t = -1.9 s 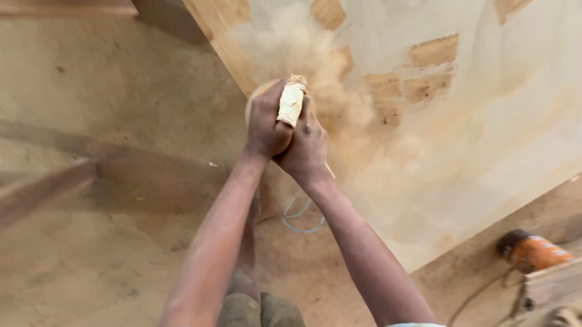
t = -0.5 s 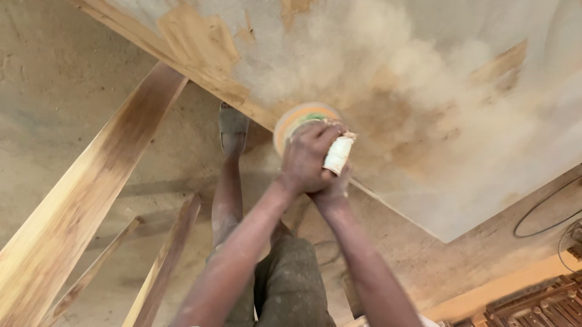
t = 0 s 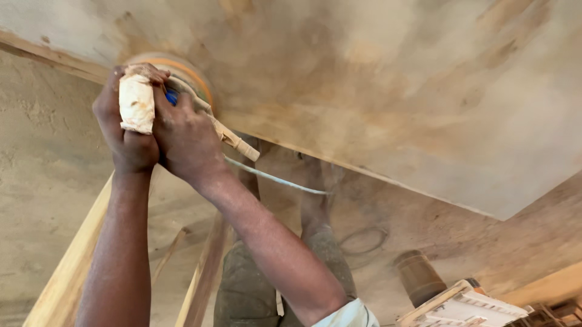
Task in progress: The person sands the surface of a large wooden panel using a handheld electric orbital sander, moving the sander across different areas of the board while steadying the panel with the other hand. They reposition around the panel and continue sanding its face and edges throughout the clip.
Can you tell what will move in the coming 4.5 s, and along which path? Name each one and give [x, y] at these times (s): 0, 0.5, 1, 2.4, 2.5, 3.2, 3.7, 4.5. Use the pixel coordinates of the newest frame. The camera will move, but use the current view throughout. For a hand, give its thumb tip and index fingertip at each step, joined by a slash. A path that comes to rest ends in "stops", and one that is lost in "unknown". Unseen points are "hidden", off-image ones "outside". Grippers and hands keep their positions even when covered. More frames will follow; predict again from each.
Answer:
orange and green orbital sander: [167, 94] [328, 152] [424, 163] [205, 54] [170, 48] [390, 169] [406, 193] [374, 177]
left hand: [146, 94]/[161, 77] [348, 169]/[348, 149] [455, 183]/[463, 165] [201, 33]/[207, 28] [127, 15]/[150, 10] [412, 197]/[422, 179] [435, 224]/[447, 198] [405, 198]/[409, 177]
right hand: [160, 134]/[155, 86] [307, 179]/[325, 153] [393, 182]/[414, 171] [170, 85]/[186, 45] [124, 59]/[128, 23] [368, 192]/[386, 178] [396, 213]/[411, 203] [354, 207]/[369, 192]

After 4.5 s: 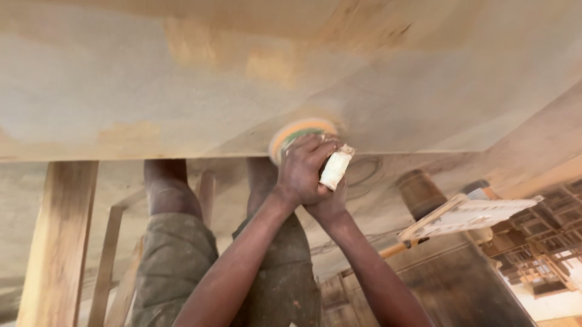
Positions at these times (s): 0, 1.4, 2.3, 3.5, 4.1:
orange and green orbital sander: [306, 148] [126, 58] outside outside outside
left hand: [337, 170]/[339, 146] [92, 59]/[99, 28] outside outside outside
right hand: [294, 181]/[307, 162] [106, 100]/[102, 36] outside outside outside

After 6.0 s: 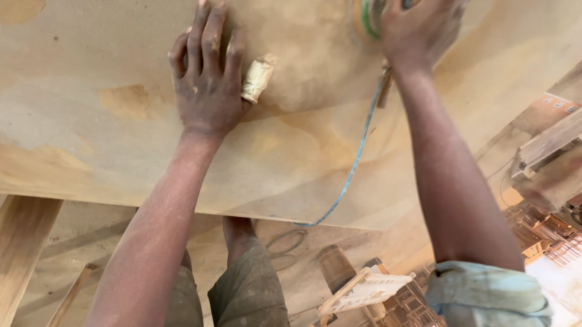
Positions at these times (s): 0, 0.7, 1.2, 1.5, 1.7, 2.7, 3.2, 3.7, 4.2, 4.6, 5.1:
orange and green orbital sander: hidden [320, 77] [312, 183] [365, 162] [407, 125] [373, 87] outside [187, 94] [136, 84] [81, 156] [9, 142]
left hand: [246, 71]/[235, 34] [240, 72]/[215, 36] [214, 80]/[192, 45] [199, 78]/[178, 48] [193, 78]/[172, 50] [236, 74]/[217, 44] [262, 80]/[230, 25] [238, 114]/[202, 84] [212, 118]/[185, 83] [110, 176]/[52, 155] outside

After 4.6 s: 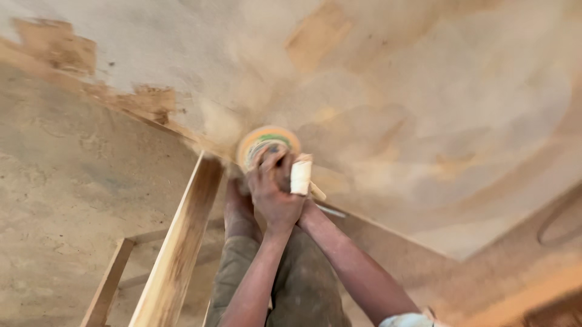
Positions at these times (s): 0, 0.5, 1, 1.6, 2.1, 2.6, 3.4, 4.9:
orange and green orbital sander: [269, 155] [241, 141] [139, 102] [288, 66] [315, 32] outside outside outside
left hand: [304, 168]/[281, 150] [267, 148]/[232, 137] [156, 107]/[114, 96] [333, 81]/[321, 52] outside outside outside outside
right hand: [290, 168]/[273, 164] [283, 150]/[266, 147] [173, 100]/[137, 101] [300, 94]/[286, 80] [295, 62]/[310, 20] [336, 12]/outside outside [361, 16]/outside

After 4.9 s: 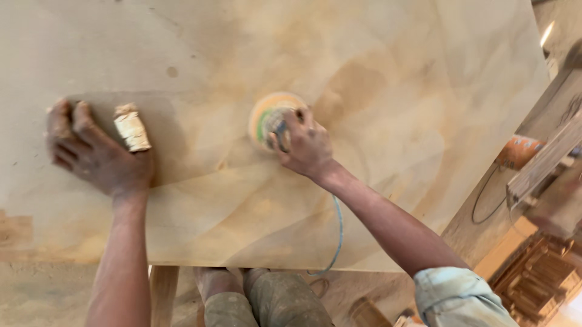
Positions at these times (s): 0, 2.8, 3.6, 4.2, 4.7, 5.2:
orange and green orbital sander: [280, 124] [464, 189] [421, 71] [210, 128] [369, 103] [451, 182]
left hand: [126, 127]/[86, 108] [411, 117]/[414, 90] [438, 114]/[447, 77] [218, 135]/[189, 104] [373, 107]/[373, 84] unknown
right hand: [273, 135]/[284, 113] [474, 184]/[484, 190] [416, 70]/[444, 62] [181, 117]/[179, 88] [383, 89]/[375, 69] [466, 190]/[464, 180]

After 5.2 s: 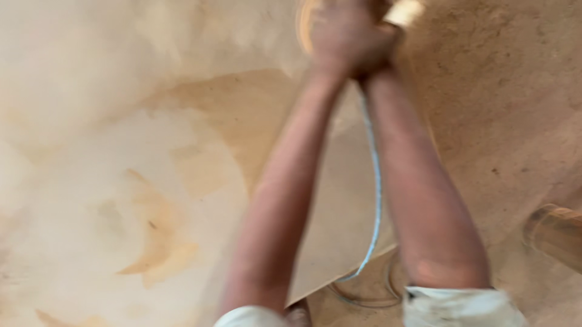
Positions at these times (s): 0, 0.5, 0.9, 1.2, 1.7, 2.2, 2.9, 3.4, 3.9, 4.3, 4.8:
orange and green orbital sander: [335, 23] [338, 77] [77, 111] outside outside [125, 170] [387, 170] [139, 211] outside [98, 322] [292, 199]
right hand: outside [390, 53]/[371, 42] [50, 72]/[43, 87] outside outside [100, 170]/[100, 158] [417, 163]/[399, 157] [140, 194]/[130, 207] outside outside/[98, 320] [305, 198]/[307, 184]

